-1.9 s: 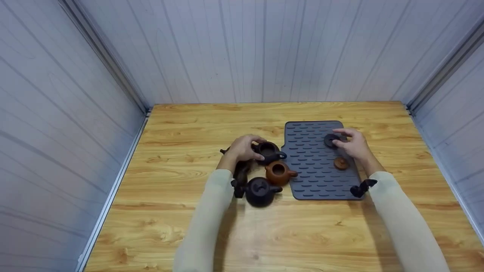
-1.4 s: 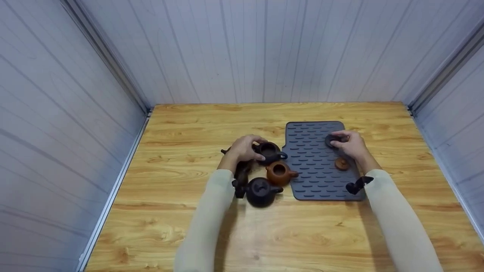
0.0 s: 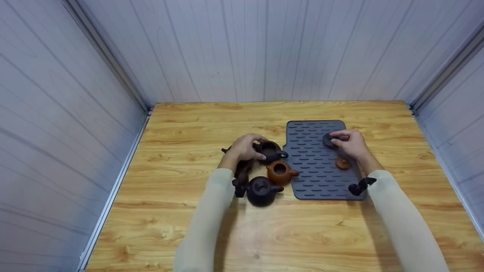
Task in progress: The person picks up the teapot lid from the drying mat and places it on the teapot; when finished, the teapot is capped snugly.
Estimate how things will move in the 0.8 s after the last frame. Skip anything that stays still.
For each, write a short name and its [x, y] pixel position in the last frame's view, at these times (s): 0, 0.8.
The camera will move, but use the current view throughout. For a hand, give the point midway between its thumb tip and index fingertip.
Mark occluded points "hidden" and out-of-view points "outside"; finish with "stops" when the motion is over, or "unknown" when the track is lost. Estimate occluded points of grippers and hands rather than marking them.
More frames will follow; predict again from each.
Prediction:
right hand: [328, 136] [318, 137]

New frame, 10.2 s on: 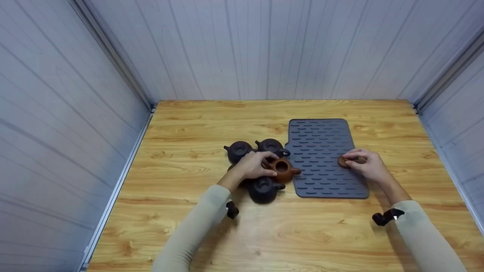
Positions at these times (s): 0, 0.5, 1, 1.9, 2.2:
orange-brown clay teapot lid: [345, 161] [346, 161] [345, 160] [332, 161] [324, 161]
right hand: [341, 157] [344, 156] [343, 156] [328, 158] [320, 158]

